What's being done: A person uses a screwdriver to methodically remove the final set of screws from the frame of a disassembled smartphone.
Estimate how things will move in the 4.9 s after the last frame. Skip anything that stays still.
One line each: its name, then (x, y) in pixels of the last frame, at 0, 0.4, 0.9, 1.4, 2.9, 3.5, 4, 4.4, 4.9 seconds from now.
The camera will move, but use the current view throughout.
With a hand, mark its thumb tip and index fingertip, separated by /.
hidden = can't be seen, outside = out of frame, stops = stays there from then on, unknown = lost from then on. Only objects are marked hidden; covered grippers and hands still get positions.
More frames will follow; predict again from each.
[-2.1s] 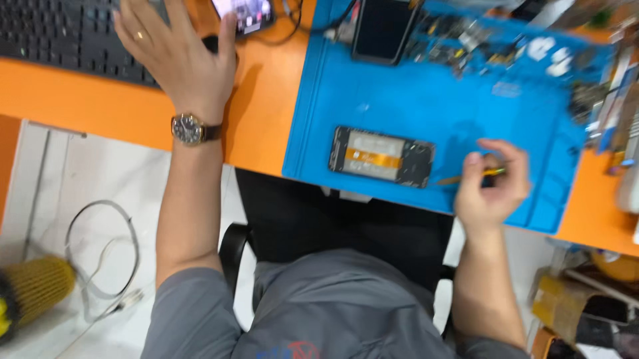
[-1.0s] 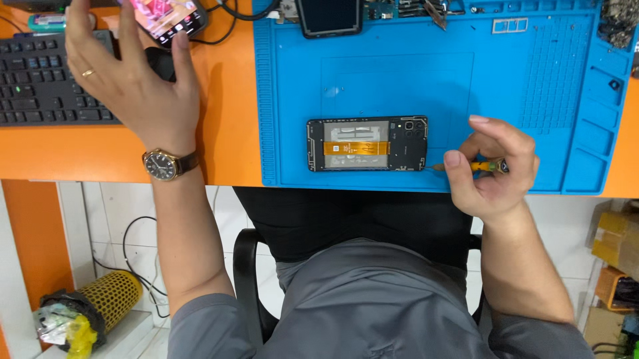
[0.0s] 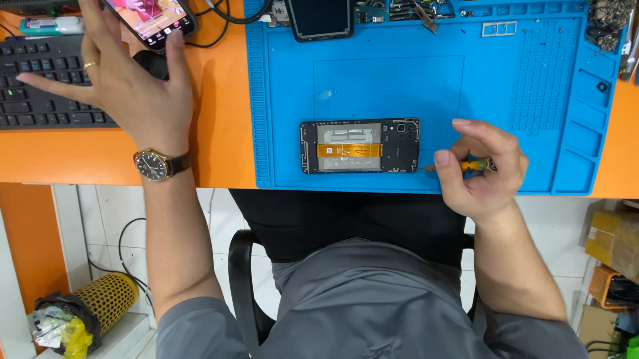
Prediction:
yellow and brass precision screwdriver: (467, 166) (465, 165) (465, 164) (464, 171) (420, 167) (416, 176) (417, 182) (485, 172) (525, 163)
smartphone with lit screen: (150, 16) (143, 11) (134, 10) (140, 17) stops
left hand: (174, 32)/(85, 6) (194, 6)/outside (169, 27)/outside (276, 90)/(214, 50) (371, 174)/(367, 165) (367, 173)/(362, 169) (369, 175)/(361, 166) (371, 172)/(354, 113) (365, 155)/(365, 137)
right hand: (441, 154)/(461, 131) (438, 153)/(458, 129) (435, 154)/(454, 130) (430, 164)/(446, 137) (413, 172)/(404, 164) (404, 181)/(394, 170) (401, 184)/(404, 170) (468, 173)/(479, 161) (513, 164)/(515, 154)

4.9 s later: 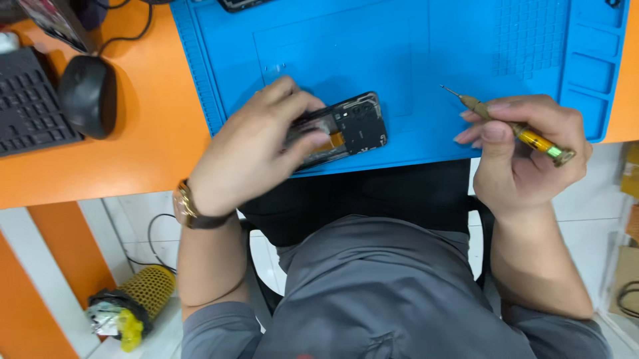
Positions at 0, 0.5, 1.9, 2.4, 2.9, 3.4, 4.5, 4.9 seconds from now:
disassembled black smartphone with orange flex cable: (329, 135) (345, 177) (349, 132) stops
yellow and brass precision screwdriver: (509, 126) (582, 150) (482, 147) (458, 126) (453, 163) (438, 165) (454, 120) (453, 106)
left hand: (326, 141)/(324, 119) (330, 193)/(336, 159) (346, 214)/(354, 174) (354, 165)/(350, 163) (362, 161)/(351, 148) (376, 157)/(362, 149) (318, 128)/(305, 111) (328, 141)/(321, 127)
right hand: (493, 129)/(498, 115) (570, 148)/(565, 135) (465, 149)/(466, 133) (444, 123)/(449, 117) (432, 156)/(439, 159) (423, 168)/(430, 151) (434, 119)/(444, 108) (431, 109)/(441, 96)

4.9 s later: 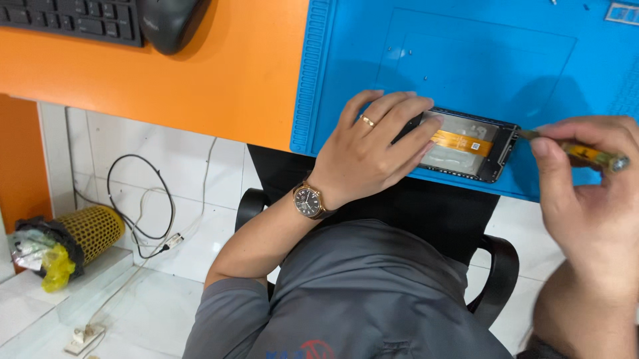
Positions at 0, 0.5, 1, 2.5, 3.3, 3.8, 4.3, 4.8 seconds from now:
yellow and brass precision screwdriver: (567, 149) (550, 138) (562, 143) (538, 133) (565, 134) (520, 131) (547, 135) (509, 150)
left hand: (432, 141)/(436, 125) (426, 143)/(430, 122) (427, 149)/(426, 124) (425, 169)/(448, 122) (463, 146)/(451, 137) (451, 148)/(443, 136) (450, 146)/(440, 138) (456, 153)/(447, 130)
right hand: (540, 144)/(557, 136) (516, 151)/(543, 144) (532, 153)/(545, 145) (518, 146)/(536, 126) (516, 136)/(529, 141) (501, 149)/(541, 153) (519, 154)/(499, 129) (512, 185)/(500, 160)

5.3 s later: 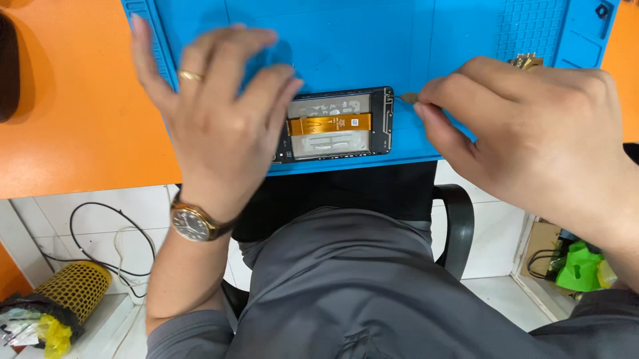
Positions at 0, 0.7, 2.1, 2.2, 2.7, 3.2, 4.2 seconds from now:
yellow and brass precision screwdriver: (424, 100) (416, 94) (417, 109) (417, 110) (429, 106) (442, 101) (428, 112)
left hand: (303, 66)/(287, 82) (299, 129)/(298, 122) (376, 141)/(374, 125) (378, 141)/(374, 126) (375, 139)/(370, 123) (379, 119)/(372, 110) (384, 97)/(370, 110)
right hand: (421, 108)/(435, 105) (413, 119)/(412, 101) (408, 92)/(464, 158) (431, 106)/(429, 141) (394, 125)/(389, 85) (427, 110)/(426, 113) (426, 115)/(466, 133)

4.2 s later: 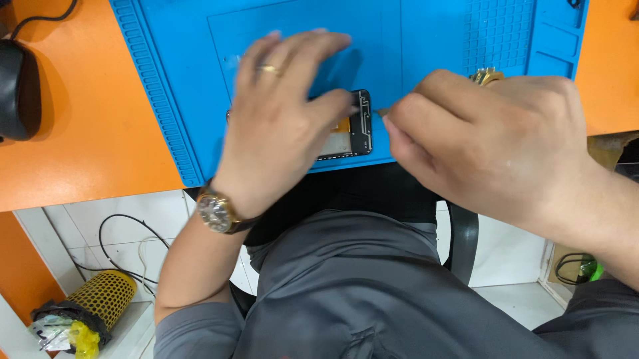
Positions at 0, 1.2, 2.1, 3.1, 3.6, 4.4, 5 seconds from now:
yellow and brass precision screwdriver: (391, 114) (382, 134) (405, 143) (430, 115) (438, 117) (451, 128) (423, 136)
left hand: (352, 102)/(340, 115) (285, 113)/(299, 90) (366, 122)/(365, 112) outside/(192, 296) outside (309, 89)/(290, 96) (312, 110)/(304, 96)
right hand: (390, 117)/(428, 131) (395, 162)/(343, 136) (419, 142)/(395, 124) (402, 120)/(405, 110) (411, 122)/(418, 110) (425, 129)/(429, 119) (394, 136)/(400, 137)

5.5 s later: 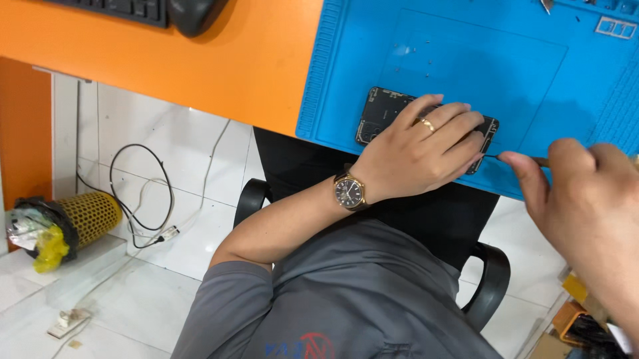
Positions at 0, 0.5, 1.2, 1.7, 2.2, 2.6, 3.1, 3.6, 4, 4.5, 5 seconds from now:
yellow and brass precision screwdriver: (541, 162) (507, 165) (525, 181) (523, 171) (511, 166) (503, 162) (484, 165) (518, 194) (488, 182) (476, 186) hidden
left hand: (484, 153)/(480, 138) (476, 153)/(473, 143) (483, 165)/(486, 138) (438, 91)/(429, 91) (407, 46)/(410, 33) (465, 139)/(469, 133) (473, 163)/(463, 148) (443, 121)/(449, 123) (415, 63)/(418, 45) (464, 138)/(472, 134) (452, 140)/(461, 146)
right hand: (506, 169)/(564, 189) (487, 179)/(537, 193) (524, 185)/(501, 171) (500, 176)/(502, 168) (501, 166)/(503, 154) (502, 191)/(476, 173) (484, 194)/(488, 168) (497, 197)/(504, 183) (484, 197)/(497, 187) (471, 211)/(494, 218) (474, 205)/(471, 178)

